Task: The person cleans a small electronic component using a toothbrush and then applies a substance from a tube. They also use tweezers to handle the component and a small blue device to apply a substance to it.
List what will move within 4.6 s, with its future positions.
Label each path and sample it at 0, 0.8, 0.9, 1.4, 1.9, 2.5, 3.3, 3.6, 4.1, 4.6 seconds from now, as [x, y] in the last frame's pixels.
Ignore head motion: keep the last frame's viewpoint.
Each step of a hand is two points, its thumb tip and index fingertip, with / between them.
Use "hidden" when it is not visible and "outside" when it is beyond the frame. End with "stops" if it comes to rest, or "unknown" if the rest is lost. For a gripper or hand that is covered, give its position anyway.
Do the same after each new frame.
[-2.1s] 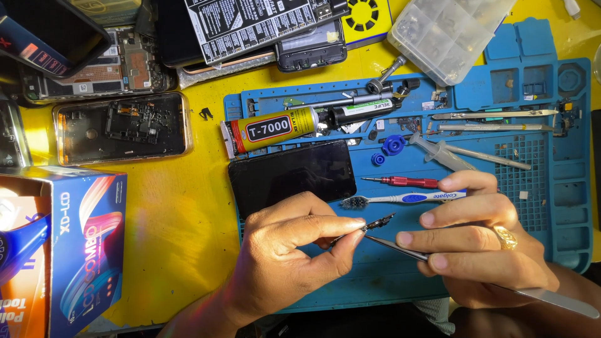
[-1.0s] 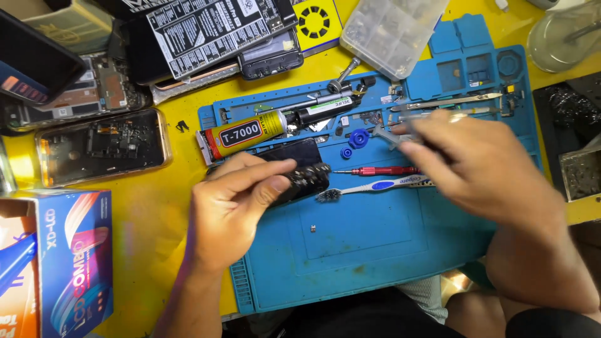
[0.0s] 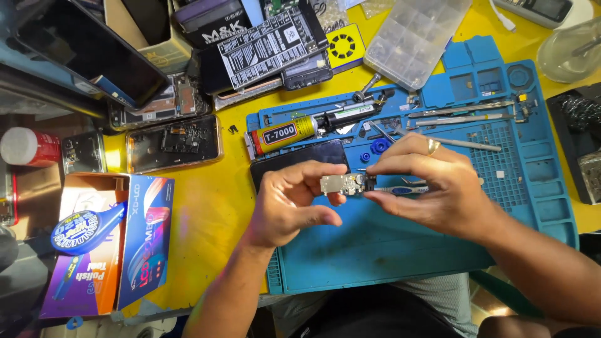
small circuit board: [346, 184] [304, 154] [301, 151] [297, 155] [336, 174] [357, 179] [343, 182] [338, 181] stops
blue and yellow UV lamp: [343, 48] [343, 48] [340, 50] [363, 7] [388, 139] [398, 149] [387, 159] [391, 158] stops
left hand: [338, 224]/[342, 171] [299, 165]/[304, 139] [299, 161]/[301, 135] [293, 164]/[299, 145] [333, 185]/[335, 153] [357, 192]/[355, 170] [360, 196]/[345, 177] [356, 196]/[340, 177] [351, 197]/[333, 178] [351, 197]/[334, 178]
right hand: [368, 198]/[371, 172] [359, 87]/[358, 51] [344, 91]/[332, 30] [365, 37]/outside [411, 126]/[375, 109] [421, 159]/[377, 148] [401, 176]/[349, 146] [400, 175]/[349, 142] stops

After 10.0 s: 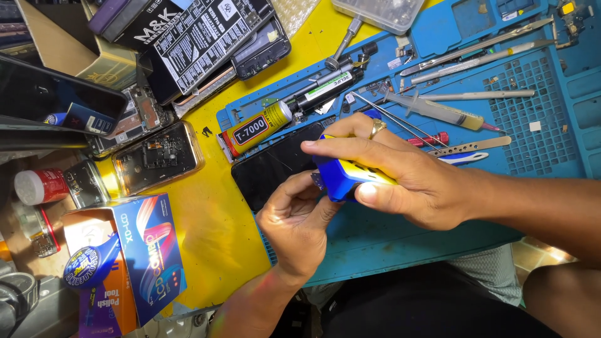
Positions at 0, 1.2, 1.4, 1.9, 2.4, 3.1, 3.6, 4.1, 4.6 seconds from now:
small circuit board: [317, 179] [323, 178] [321, 179] [321, 178] [321, 178] [322, 178] [323, 178] [339, 187] [333, 189]
blue and yellow UV lamp: [352, 175] [354, 170] [353, 172] [352, 173] [352, 174] [353, 173] [357, 171] [391, 38] outside
left hand: [344, 195]/[321, 175] [346, 194]/[323, 176] [345, 195]/[322, 175] [345, 196]/[321, 176] [346, 195]/[323, 174] [346, 195]/[324, 175] [347, 194]/[326, 173] [347, 202]/[324, 164] [340, 209]/[316, 186]
right hand: [364, 191]/[309, 148] [363, 187]/[310, 146] [364, 189]/[311, 148] [365, 189]/[311, 149] [365, 192]/[311, 149] [366, 191]/[312, 150] [367, 191]/[316, 161] [369, 86]/outside [391, 11]/outside

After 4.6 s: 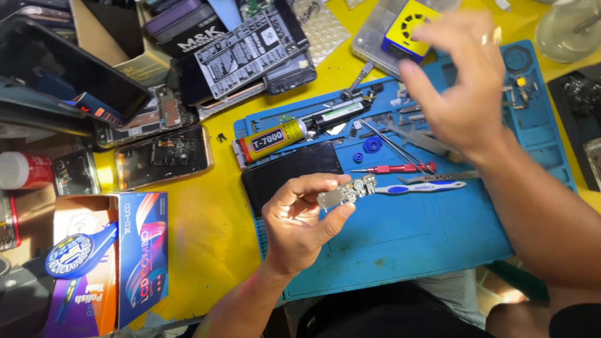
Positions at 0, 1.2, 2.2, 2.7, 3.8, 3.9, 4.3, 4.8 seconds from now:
small circuit board: [347, 192] [357, 205] [351, 212] [351, 212] [349, 254] [359, 258] [358, 273] [372, 288]
syringe with pink tip: [427, 143] [427, 143] [427, 143] [427, 143] [423, 143] [425, 140] [505, 278] [424, 306]
left hand: [350, 212]/[332, 188] [355, 219]/[342, 213] [357, 226]/[338, 212] [360, 233]/[338, 208] [357, 266]/[355, 264] [360, 269]/[348, 244] [356, 281]/[359, 272] [375, 293]/[368, 293]
right hand: [404, 60]/[417, 34] [377, 206]/[377, 191] [372, 216]/[373, 190] [377, 217]/[370, 194] [421, 152]/[412, 130] [424, 148]/[412, 123] [537, 316]/[496, 293] outside

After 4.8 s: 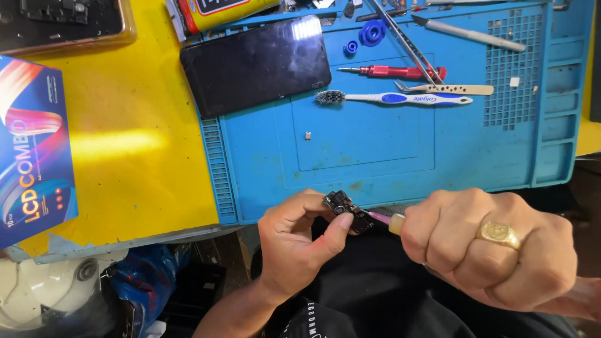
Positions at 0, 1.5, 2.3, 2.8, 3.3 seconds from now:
small circuit board: [348, 212] [339, 207] [335, 205] [331, 174] [324, 179]
syringe with pink tip: [418, 231] [397, 214] [400, 214] [477, 51] [471, 51]
left hand: [350, 218]/[342, 218] [342, 212]/[333, 210] [339, 210]/[329, 207] [332, 186]/[323, 155] [299, 157]/[298, 136]
right hand: [480, 270]/[505, 288] [489, 255]/[499, 260] [463, 241]/[493, 265] [428, 55]/[430, 36] [379, 188]/[389, 171]

